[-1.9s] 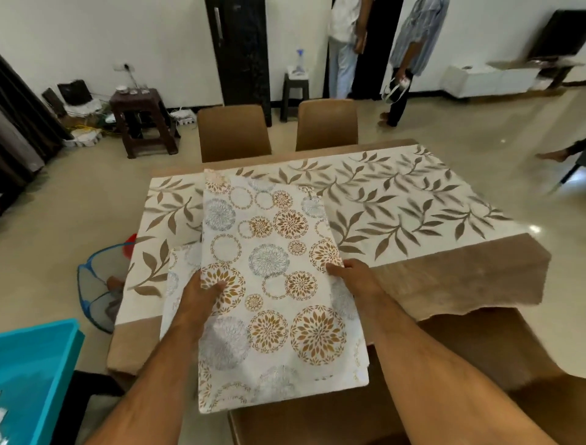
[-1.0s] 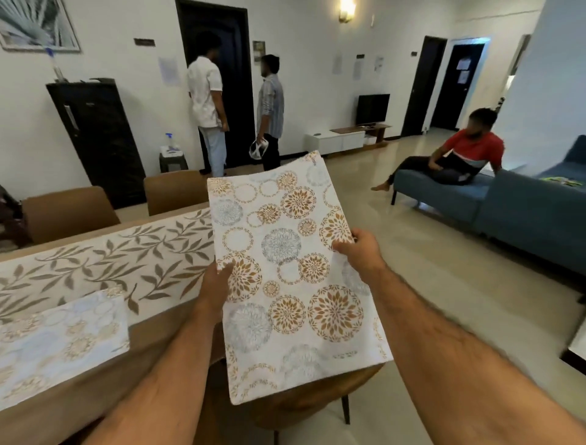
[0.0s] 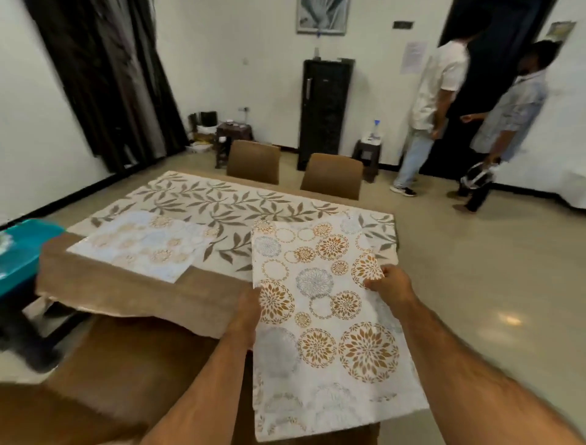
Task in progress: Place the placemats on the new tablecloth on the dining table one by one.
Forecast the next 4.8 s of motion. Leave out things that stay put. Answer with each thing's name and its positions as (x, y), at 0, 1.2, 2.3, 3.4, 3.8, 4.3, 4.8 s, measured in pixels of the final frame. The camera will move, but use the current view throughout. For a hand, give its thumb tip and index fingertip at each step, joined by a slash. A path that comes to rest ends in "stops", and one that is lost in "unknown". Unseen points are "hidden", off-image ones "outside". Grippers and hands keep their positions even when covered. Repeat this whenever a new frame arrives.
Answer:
white placemat with floral circles: (322, 312) (358, 277) (311, 270) (312, 237) (328, 224) (350, 207) (349, 200)
left hand: (263, 288)/(274, 290) (319, 305)/(319, 305) (290, 304)/(288, 304) (301, 267)/(304, 273) (318, 259)/(311, 256) (339, 223)/(324, 230) (340, 220)/(337, 224)
right hand: (364, 285)/(371, 276) (364, 235)/(361, 230) (317, 248)/(318, 243) (319, 211)/(309, 207) (341, 202)/(329, 196) (356, 187)/(349, 184) (349, 183)/(347, 179)

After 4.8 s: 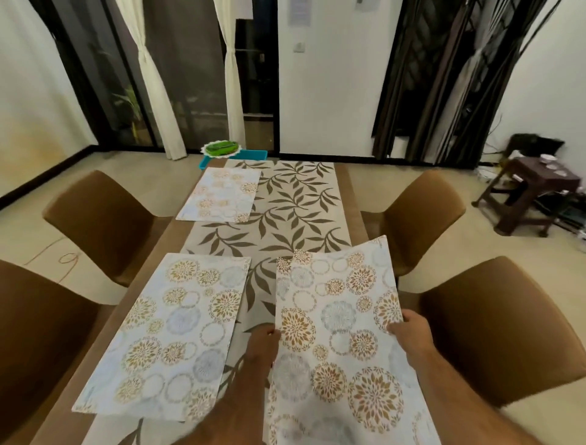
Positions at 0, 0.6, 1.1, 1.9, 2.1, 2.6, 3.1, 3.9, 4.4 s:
white placemat with floral circles: (341, 341) (335, 334) (348, 328) (345, 307) (344, 308) (322, 300) (291, 302) (336, 300) (443, 280)
white placemat with floral circles: hidden (291, 310) (299, 337) (293, 317) (292, 316) (308, 327) stops
left hand: (278, 333)/(279, 335) (272, 328)/(273, 328) (289, 345)/(281, 328) (306, 327)/(275, 320) (307, 328)/(276, 317) (235, 328)/(222, 314) (216, 338)/(195, 326) (281, 292)/(279, 295) (387, 275)/(380, 271)
right hand: (389, 329)/(387, 319) (381, 334)/(381, 328) (393, 315)/(388, 313) (382, 297)/(378, 297) (381, 296)/(377, 296) (366, 298)/(365, 288) (333, 297)/(333, 284) (382, 296)/(380, 285) (492, 277)/(488, 266)

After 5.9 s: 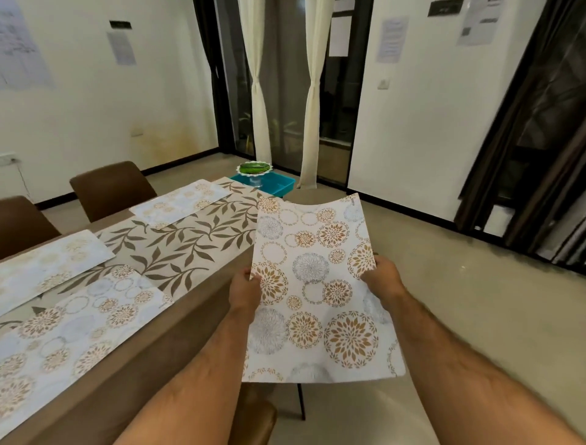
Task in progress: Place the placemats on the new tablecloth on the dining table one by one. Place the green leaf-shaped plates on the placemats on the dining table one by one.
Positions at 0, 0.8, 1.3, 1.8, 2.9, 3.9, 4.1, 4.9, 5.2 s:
white placemat with floral circles: (314, 289) (305, 230) (254, 248) (227, 260) (228, 267) (223, 267) (221, 259) stops
left hand: (256, 276)/(256, 272) (295, 221)/(292, 220) (277, 233)/(267, 231) (258, 231)/(249, 236) (264, 239)/(268, 240) (267, 230)/(256, 235) (269, 212)/(259, 217) (332, 172)/(324, 175) (350, 159)/(344, 161)
right hand: (361, 271)/(359, 271) (345, 184)/(334, 180) (298, 191)/(298, 184) (277, 209)/(285, 220) (277, 212)/(276, 208) (277, 222)/(267, 213) (276, 210)/(267, 202) (334, 172)/(332, 172) (352, 156)/(351, 157)

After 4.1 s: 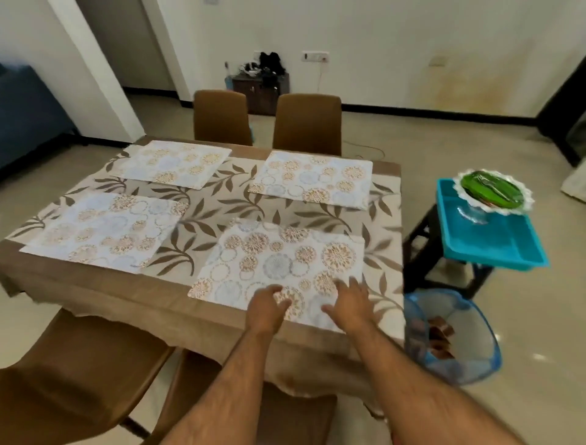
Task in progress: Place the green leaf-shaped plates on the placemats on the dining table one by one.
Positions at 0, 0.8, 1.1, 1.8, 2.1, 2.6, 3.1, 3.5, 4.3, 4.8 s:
green leaf-shaped plate: (492, 190) (492, 190) (492, 190) (492, 190) (492, 190) (492, 190) (496, 192) (476, 205) (457, 224) (459, 224)
left hand: (290, 300)/(281, 288) (482, 417)/(459, 387) outside outside outside outside (571, 159)/(555, 160) (525, 168)/(509, 169) (486, 197)/(475, 198) (488, 200)/(473, 198)
right hand: (322, 305)/(337, 278) (508, 421)/(515, 408) outside outside outside outside (574, 155)/(575, 155) (527, 166)/(526, 164) (501, 191)/(499, 190) (500, 194)/(502, 192)

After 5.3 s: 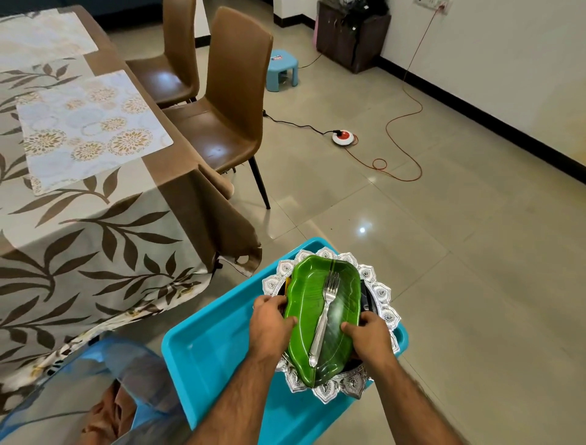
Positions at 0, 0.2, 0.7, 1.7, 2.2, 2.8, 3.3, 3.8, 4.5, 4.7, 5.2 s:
green leaf-shaped plate: (322, 318) (312, 311) (265, 325) (164, 297) (98, 283) (142, 312) (172, 309) (216, 309) (257, 299) (250, 298) (234, 317)
bunch of steel forks: (323, 317) (313, 312) (257, 332) (120, 312) outside (57, 333) (124, 317) (198, 298) (306, 269) (326, 293) (318, 310)
left hand: (294, 315)/(283, 293) (281, 315)/(273, 293) (232, 322)/(221, 316) (82, 312)/(80, 298) outside (52, 321)/(51, 308) (105, 321)/(110, 308) (179, 314)/(175, 306) (228, 293)/(221, 283) (223, 296)/(216, 287) (207, 312)/(201, 300)
right hand: (341, 325)/(347, 322) (332, 316)/(337, 312) (281, 328)/(279, 321) (164, 304)/(160, 296) outside/(39, 282) (84, 325)/(91, 332) (137, 318)/(148, 308) (207, 308)/(215, 301) (311, 282)/(313, 277) (329, 307)/(334, 304) (320, 321)/(327, 316)

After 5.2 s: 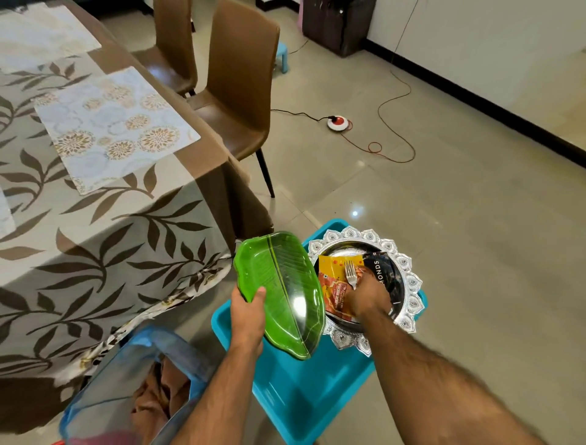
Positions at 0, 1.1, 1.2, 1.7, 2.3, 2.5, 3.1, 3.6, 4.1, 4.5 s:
green leaf-shaped plate: (281, 292) outside outside (11, 147) (115, 121) (119, 127) (122, 130) (105, 119) stops
green leaf-shaped plate: hidden hidden hidden outside (26, 175) (27, 168) (30, 161) outside outside outside
left hand: (262, 288)/(254, 278) outside outside outside outside outside outside outside outside outside
right hand: (355, 290)/(360, 285) (6, 219)/(21, 215) outside/(2, 206) (41, 124)/(45, 122) (123, 96)/(127, 101) (123, 99)/(135, 105) (133, 113)/(141, 118) (5, 145)/(26, 146) outside outside

